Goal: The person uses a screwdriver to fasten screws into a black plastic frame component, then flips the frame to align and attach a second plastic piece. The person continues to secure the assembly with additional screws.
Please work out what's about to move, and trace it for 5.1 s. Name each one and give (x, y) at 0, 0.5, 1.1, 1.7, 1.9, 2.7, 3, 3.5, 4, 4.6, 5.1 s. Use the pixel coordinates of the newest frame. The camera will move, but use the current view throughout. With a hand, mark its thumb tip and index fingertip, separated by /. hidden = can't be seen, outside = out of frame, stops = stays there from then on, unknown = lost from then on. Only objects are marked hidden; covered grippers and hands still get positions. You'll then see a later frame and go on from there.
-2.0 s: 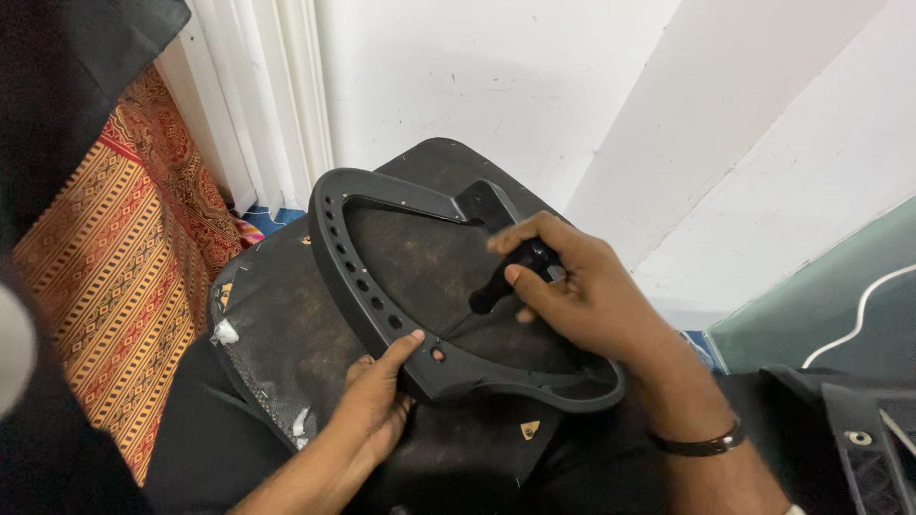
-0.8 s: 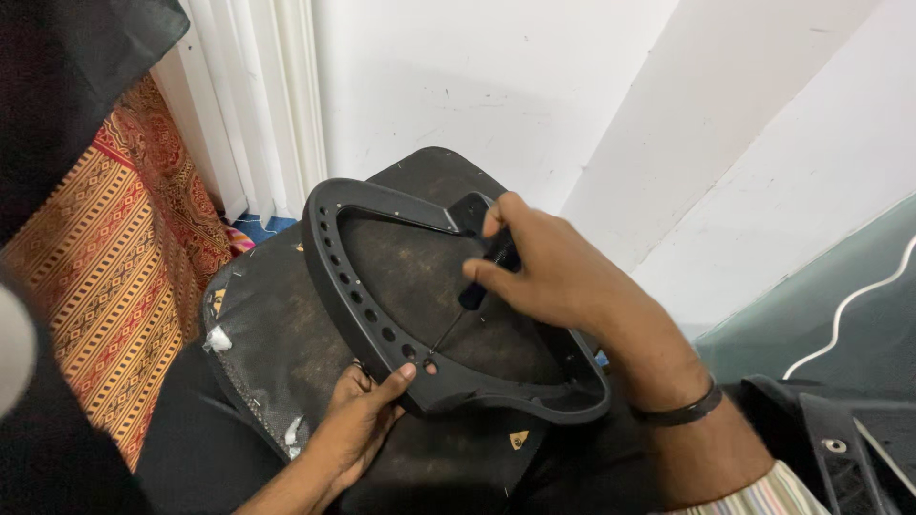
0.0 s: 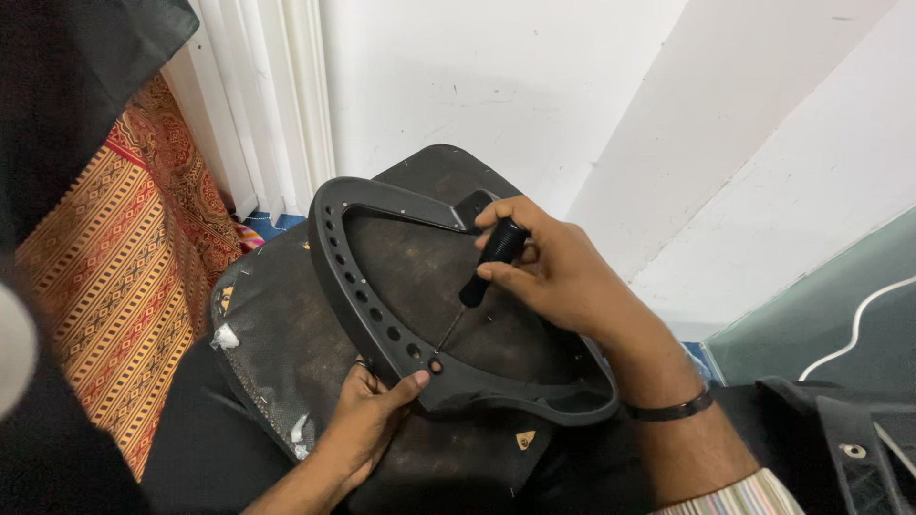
black plastic armrest frame: (406, 338) (406, 335) (407, 336) (403, 337) (405, 336) (403, 339) (404, 336) (413, 334) (406, 329) (424, 320) (419, 321)
black-handled screwdriver: (477, 288) (484, 283) (485, 286) (483, 290) (481, 286) (489, 295) (497, 296) (511, 309) (572, 305) (511, 355) (510, 355)
left hand: (420, 373)/(403, 359) (419, 370)/(405, 358) (420, 368)/(405, 355) (414, 368)/(404, 355) (415, 367)/(400, 354) (413, 368)/(401, 358) (415, 366)/(405, 353) (423, 369)/(406, 360) (412, 366)/(402, 352) (438, 338)/(443, 338) (473, 386)/(442, 361)
right hand: (473, 267)/(475, 220) (492, 261)/(514, 210) (491, 264)/(504, 205) (494, 275)/(517, 217) (492, 273)/(509, 202) (499, 254)/(535, 229) (521, 249)/(531, 226) (544, 259)/(545, 241) (537, 304)/(541, 280) (488, 370)/(497, 379) (504, 308)/(499, 305)

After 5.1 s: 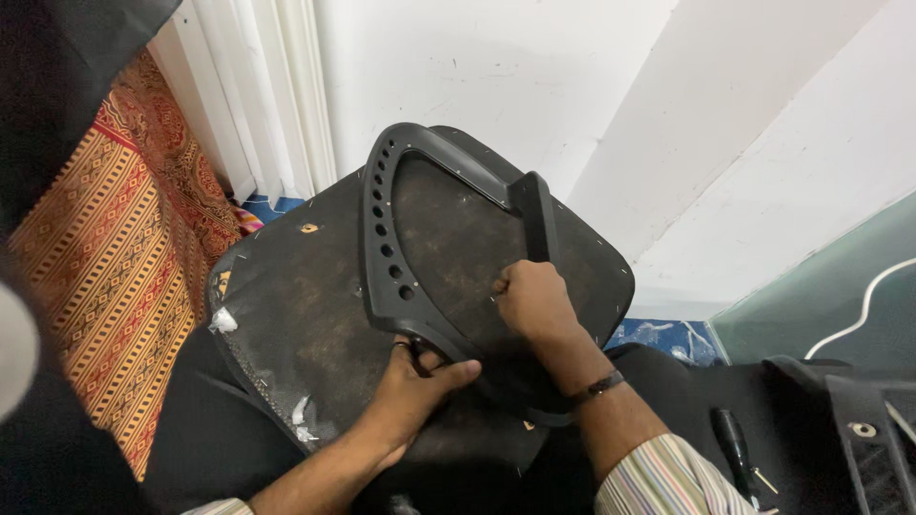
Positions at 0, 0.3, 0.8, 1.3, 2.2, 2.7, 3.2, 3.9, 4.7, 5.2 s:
black-handled screwdriver: (510, 334) (509, 335) (508, 335) (507, 327) (562, 266) (578, 312) (564, 327) (557, 328) (546, 326) (533, 324)
tiny silver screw: (495, 299) hidden hidden hidden (478, 336) (478, 336) (489, 342) (492, 344) (485, 342) (482, 345)
left hand: (473, 366)/(442, 342) (481, 369)/(446, 351) (476, 369)/(445, 348) (476, 370)/(445, 352) (470, 360)/(445, 327) (471, 350)/(418, 323) (470, 354)/(431, 319) (471, 356)/(437, 322) (469, 359)/(442, 324) (470, 357)/(457, 338)
right hand: (504, 288)/(498, 284) (492, 296)/(493, 302) (492, 352)/(493, 359) (495, 356)/(495, 358) (572, 230)/(586, 190) (579, 305)/(637, 265) (565, 324)/(622, 288) (552, 324)/(605, 285) (551, 318)/(582, 296) (538, 316)/(576, 296)

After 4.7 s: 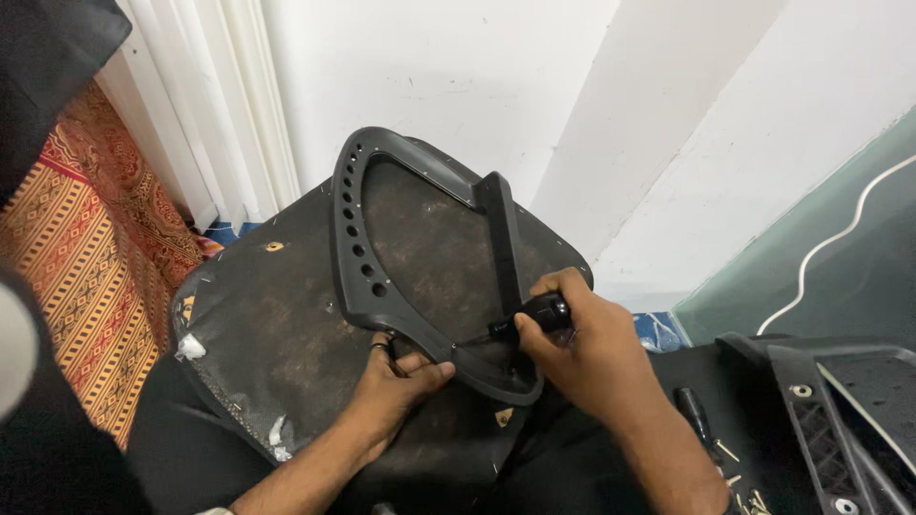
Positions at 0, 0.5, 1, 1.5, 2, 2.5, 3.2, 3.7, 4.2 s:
black-handled screwdriver: (512, 326) (500, 325) stops
left hand: (443, 366)/(416, 335) (445, 364)/(432, 347) (445, 366)/(435, 347) (442, 362)/(436, 349) (450, 361)/(432, 365) (452, 361)/(444, 358) stops
right hand: (517, 318)/(544, 295) (504, 317)/(538, 296) (503, 331)/(512, 308) (507, 323)/(518, 297) (519, 314)/(545, 302) (508, 315)/(531, 310) (508, 338)/(509, 300) (516, 325)/(530, 305) (495, 314)/(510, 282)

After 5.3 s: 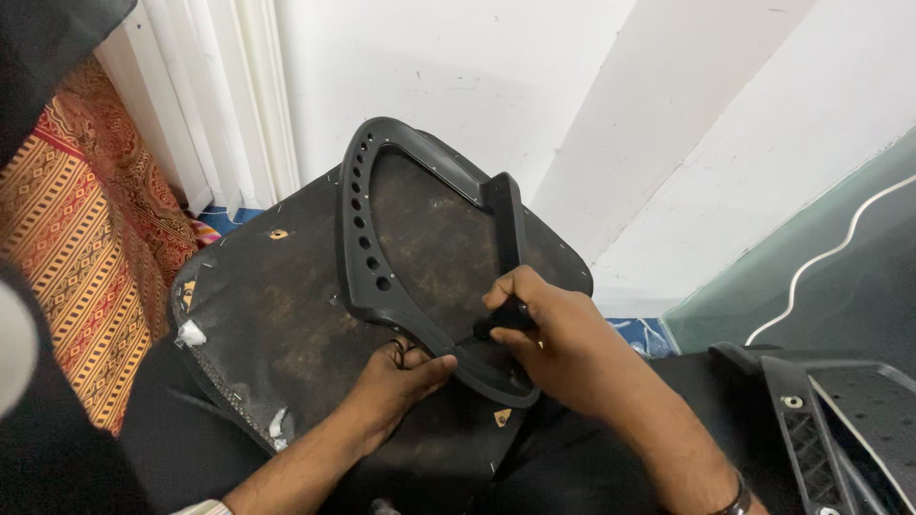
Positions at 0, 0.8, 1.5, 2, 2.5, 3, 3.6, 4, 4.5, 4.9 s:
black plastic armrest frame: (396, 295) (394, 293) (393, 293) (390, 300) (411, 295) (403, 283) (449, 265) (613, 217) (658, 186) (508, 206)
black-handled screwdriver: (494, 323) (486, 315) (483, 307) (566, 266) (584, 341) (522, 336) (702, 359) (844, 181) (785, 206) (746, 224)
worn black chair seat: (386, 303) (386, 303) (386, 303) (386, 303) (386, 303) (399, 300) (384, 299) (396, 291) (390, 302) (367, 379)
tiny silver screw: (455, 343) (453, 347) (454, 341) (448, 349) (458, 352) (448, 322) hidden hidden hidden hidden
left hand: (451, 357)/(439, 357) (447, 360)/(443, 356) (447, 354)/(440, 351) (444, 354)/(437, 352) (314, 342)/(261, 303) (283, 330)/(209, 293) (279, 351)/(211, 333) (261, 284)/(218, 271) (367, 285)/(299, 249) (407, 262)/(429, 254)
right hand: (491, 335)/(495, 297) (482, 326)/(499, 272) (467, 316)/(491, 269) (581, 256)/(606, 221) (544, 328)/(561, 333) (483, 353)/(517, 330) (545, 330)/(552, 297) (757, 243)/(780, 184) (696, 235)/(721, 177) (673, 237)/(707, 161)

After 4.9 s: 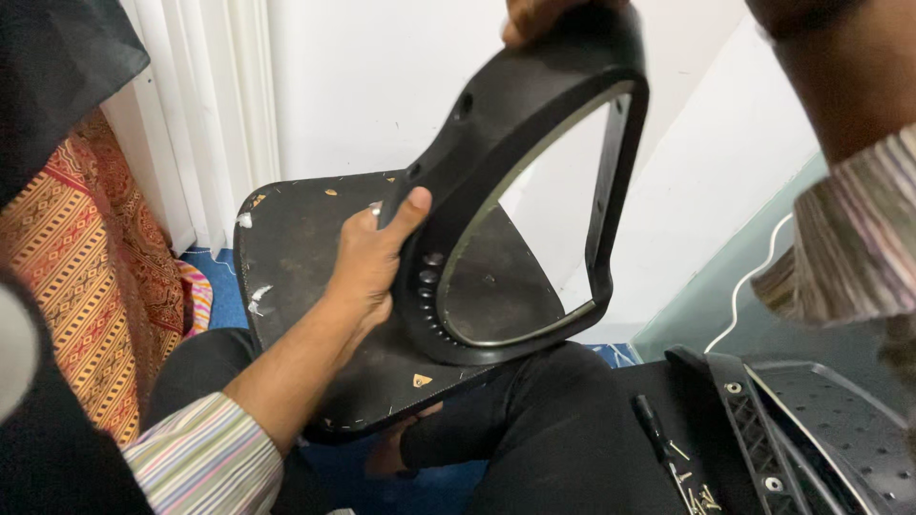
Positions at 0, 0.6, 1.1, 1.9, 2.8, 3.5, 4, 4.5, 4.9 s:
black plastic armrest frame: (494, 164) (414, 197) (436, 259) (361, 353) (362, 321) (383, 354) (375, 367) (387, 343) (388, 332)
black-handled screwdriver: (660, 170) (616, 191) (617, 216) (521, 296) (500, 288) (531, 326) (526, 338) (535, 329) (536, 327)
worn black chair seat: (389, 298) (408, 279) (409, 270) (405, 266) (402, 253) (402, 263) (399, 257) (408, 251) (418, 250)
left hand: (422, 198)/(435, 205) (279, 315)/(310, 331) (313, 313)/(310, 316) (272, 285)/(271, 315) (257, 258)/(262, 290) (262, 280)/(262, 312) (278, 357)/(269, 299) (284, 320)/(280, 293) (286, 302)/(294, 282)
right hand: (612, 182)/(633, 134) (540, 237)/(528, 193) (541, 269)/(524, 222) (434, 340)/(441, 309) (408, 335)/(417, 286) (436, 361)/(440, 312) (427, 366)/(430, 317) (444, 357)/(437, 295) (446, 351)/(445, 292)

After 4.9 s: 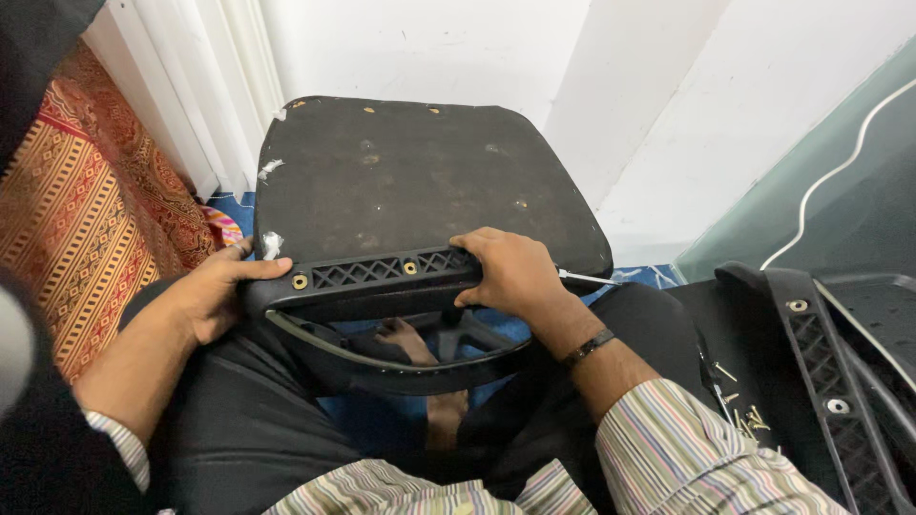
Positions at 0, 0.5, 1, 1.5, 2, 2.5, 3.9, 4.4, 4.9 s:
black plastic armrest frame: (398, 289) (395, 291) (390, 279) (373, 284) (363, 300) (359, 322) (361, 308) stops
black-handled screwdriver: (558, 273) (596, 289) (544, 222) (607, 245) (672, 269) (739, 293) (507, 282) (523, 290) (525, 296)
worn black chair seat: (422, 197) (413, 199) (417, 196) (411, 197) (405, 205) (409, 213) (401, 208) stops
left hand: (285, 265)/(293, 242) (280, 266)/(285, 244) (270, 250)/(271, 235) (254, 253)/(265, 236) (239, 265)/(251, 248) (234, 285)/(244, 264) (239, 269)/(251, 246) (230, 262)/(243, 243) (227, 266)/(239, 248)
right hand: (462, 306)/(455, 242) (484, 312)/(485, 242) (522, 254)/(539, 224) (547, 244)/(581, 247) (556, 251)/(588, 258) (573, 277)/(605, 285) (419, 315)/(438, 276) (469, 334)/(454, 265) (471, 346)/(451, 275)

